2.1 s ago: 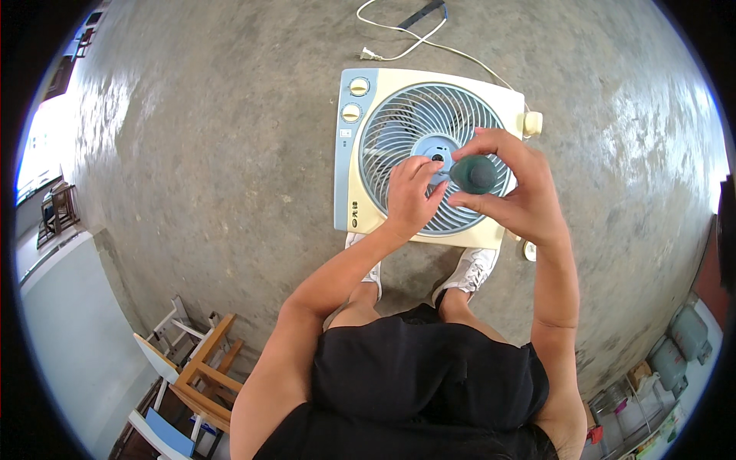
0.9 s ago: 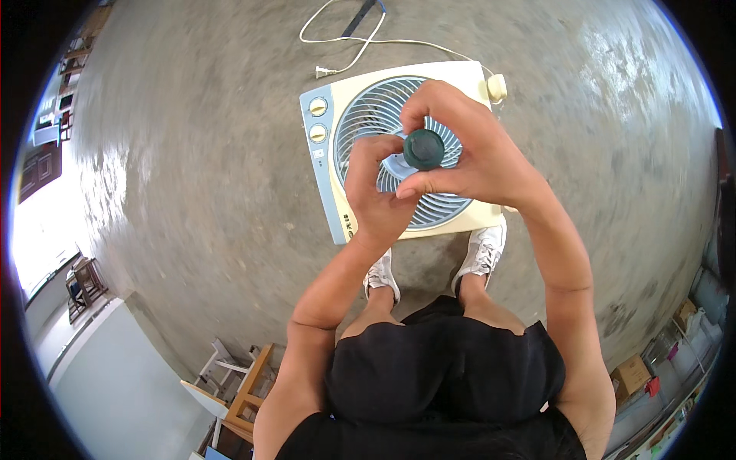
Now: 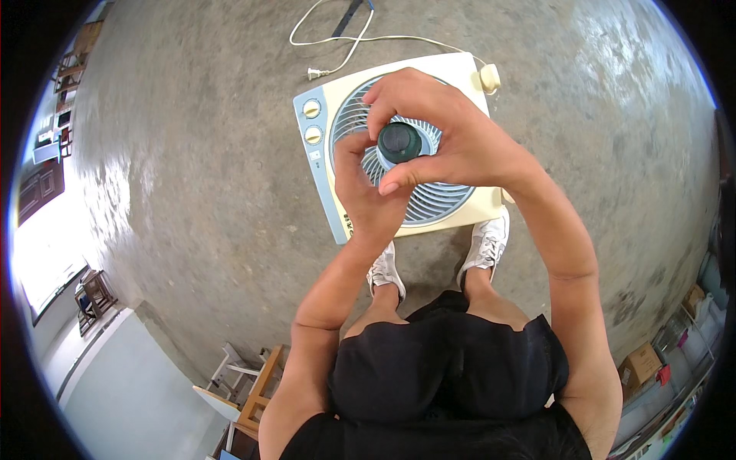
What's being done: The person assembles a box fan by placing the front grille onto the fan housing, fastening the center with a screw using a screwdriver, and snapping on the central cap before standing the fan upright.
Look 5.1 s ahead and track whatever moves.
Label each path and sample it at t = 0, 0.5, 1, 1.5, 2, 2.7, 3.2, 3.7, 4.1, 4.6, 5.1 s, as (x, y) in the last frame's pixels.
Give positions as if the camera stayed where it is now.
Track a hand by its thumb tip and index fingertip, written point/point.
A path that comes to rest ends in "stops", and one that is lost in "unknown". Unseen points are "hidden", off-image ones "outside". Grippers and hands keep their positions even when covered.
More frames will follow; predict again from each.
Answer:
green-handled screwdriver: (399, 143) (398, 138) (406, 135) (446, 154) (450, 172) (444, 165) (460, 177) (459, 178) (447, 164) (457, 166) (460, 168)
cream and blue box fan: (399, 149) (399, 149) (399, 149) (399, 149) (413, 140) (413, 141) (409, 144) stops
left hand: (413, 158)/(377, 134) (414, 165)/(386, 132) (418, 165)/(396, 140) (451, 172)/(433, 147) (364, 186)/(332, 176) (367, 185)/(341, 174) stops
right hand: (391, 183)/(354, 125) (386, 181)/(379, 121) (408, 191)/(381, 133) (465, 175)/(447, 163) (484, 192)/(450, 177) (500, 179)/(438, 170) (473, 187)/(469, 161) (475, 189)/(459, 164) (496, 179)/(446, 162) (496, 177)/(465, 147) (479, 191)/(470, 144)

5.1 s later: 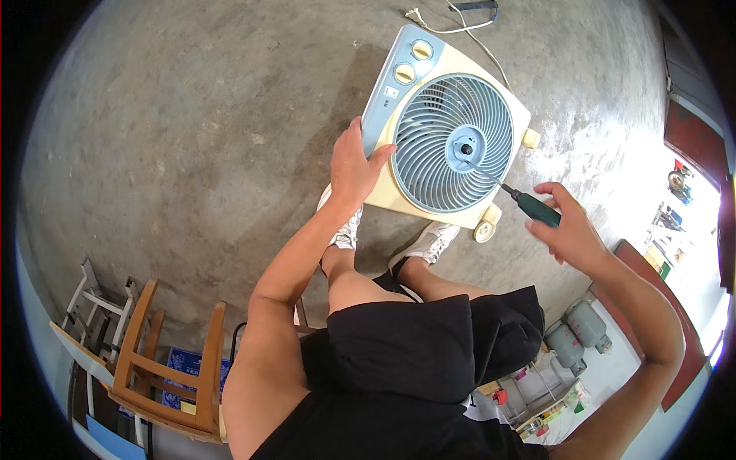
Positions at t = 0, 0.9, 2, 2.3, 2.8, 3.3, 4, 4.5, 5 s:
green-handled screwdriver: (523, 200) (518, 196) (509, 189) (504, 188) (498, 186) (582, 220) (481, 234) (478, 209) (475, 213)
left hand: (394, 148)/(361, 120) (393, 148)/(361, 119) (450, 175)/(457, 136) (450, 175)/(457, 136) (447, 173)/(452, 135) (441, 171)/(446, 133) (443, 201)/(462, 188) (409, 214)/(452, 196) (411, 212)/(455, 194)
right hand: (536, 225)/(537, 191) (539, 223)/(518, 199) (528, 215)/(525, 199) (522, 215)/(522, 204) (511, 210)/(512, 202) (571, 241)/(581, 226) (471, 234)/(475, 240) (472, 221)/(478, 222) (468, 222)/(476, 224)

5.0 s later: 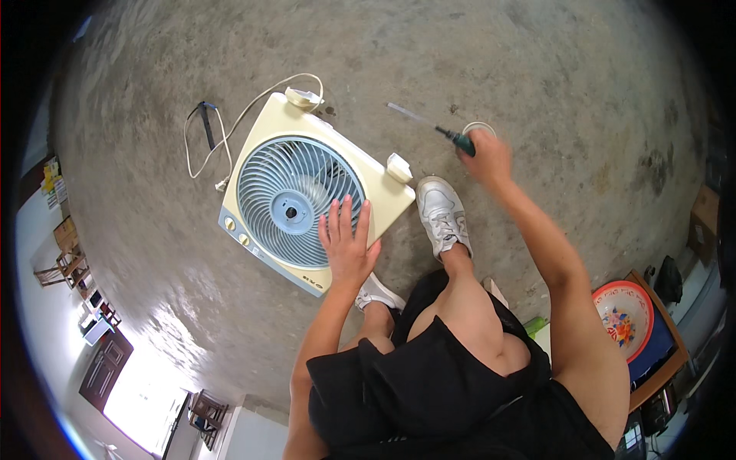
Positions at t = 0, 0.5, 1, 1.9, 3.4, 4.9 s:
green-handled screwdriver: (452, 136) (428, 163) (421, 176) (371, 234) (379, 235) (358, 226)
left hand: (377, 243)/(367, 202) (382, 240)/(369, 201) (402, 244)/(388, 229) (287, 237)/(296, 236) (301, 244)/(308, 255) (307, 241)/(316, 247)
right hand: (461, 149)/(468, 141) (438, 177)/(443, 167) (401, 225)/(416, 209) (386, 250)/(368, 226) (406, 241)/(368, 227) (390, 231)/(366, 202)

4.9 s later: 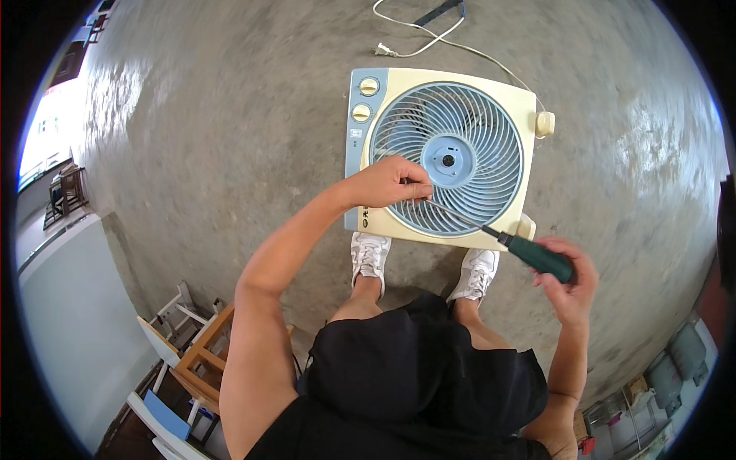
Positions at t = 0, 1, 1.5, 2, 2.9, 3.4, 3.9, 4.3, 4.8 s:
green-handled screwdriver: (514, 244) (523, 220) (517, 222) (503, 222) (515, 217) (519, 216) (518, 217) (517, 217) (524, 205)
small metal screw: (427, 199) (435, 170) stops
left hand: (431, 190)/(423, 200) (429, 174)/(446, 163) (428, 175)/(449, 166) (427, 175)/(447, 170) (429, 174)/(443, 172) (426, 172)/(444, 170) (429, 174)/(444, 171) stops
right hand: (537, 274)/(545, 244) (559, 255)/(570, 229) (551, 255)/(559, 231) (536, 260)/(533, 249) (551, 257)/(549, 242) (553, 256)/(554, 242) unknown

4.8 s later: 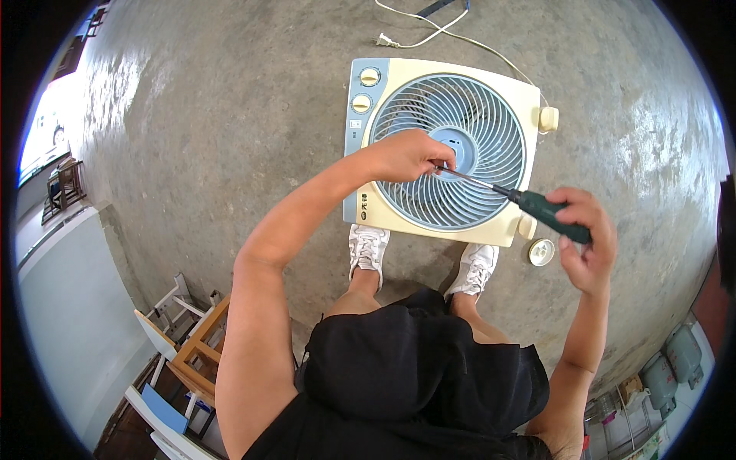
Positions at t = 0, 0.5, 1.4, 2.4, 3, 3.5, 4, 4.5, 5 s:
green-handled screwdriver: (526, 200) (519, 172) (512, 165) (492, 165) (481, 154) (480, 143) (475, 139) (471, 142) (463, 144)
small metal screw: (436, 167) (438, 153) (437, 150) (437, 150) (431, 149) (433, 153) (432, 153) (426, 154) hidden
left hand: (432, 170)/(446, 168) (433, 157)/(443, 151) (435, 156)/(447, 147) (433, 155)/(447, 142) (430, 153)/(443, 142) (435, 159)/(432, 148) (432, 157)/(430, 148) stops
right hand: (561, 239)/(560, 219) (558, 195)/(561, 168) (542, 179)/(549, 154) (512, 179)/(518, 154) (485, 166)/(497, 142) (465, 136)/(502, 129) (474, 154)/(483, 107) (479, 157)/(471, 105) (448, 160)/(480, 134)

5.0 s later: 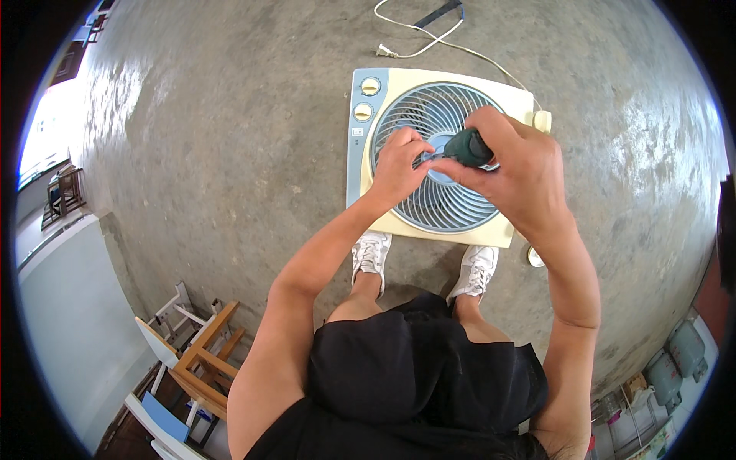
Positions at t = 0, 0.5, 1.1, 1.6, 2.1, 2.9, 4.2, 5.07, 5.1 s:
green-handled screwdriver: (462, 146) (465, 132) (459, 140) (464, 139) (450, 119) (469, 131) (463, 145) (451, 132) (446, 132)
left hand: (428, 163)/(429, 151) (435, 163)/(429, 153) (431, 162)/(432, 153) (431, 162)/(430, 147) (454, 148)/(437, 132) (428, 178)/(422, 155) (435, 170)/(423, 143) (437, 171)/(434, 88) (430, 161)/(429, 82)
right hand: (449, 161)/(478, 136) (463, 148)/(465, 110) (482, 148)/(452, 132) (446, 154)/(463, 114) (461, 148)/(439, 90) (446, 150)/(462, 102) (446, 169)/(446, 130) (457, 198)/(464, 81) (452, 205)/(464, 85)

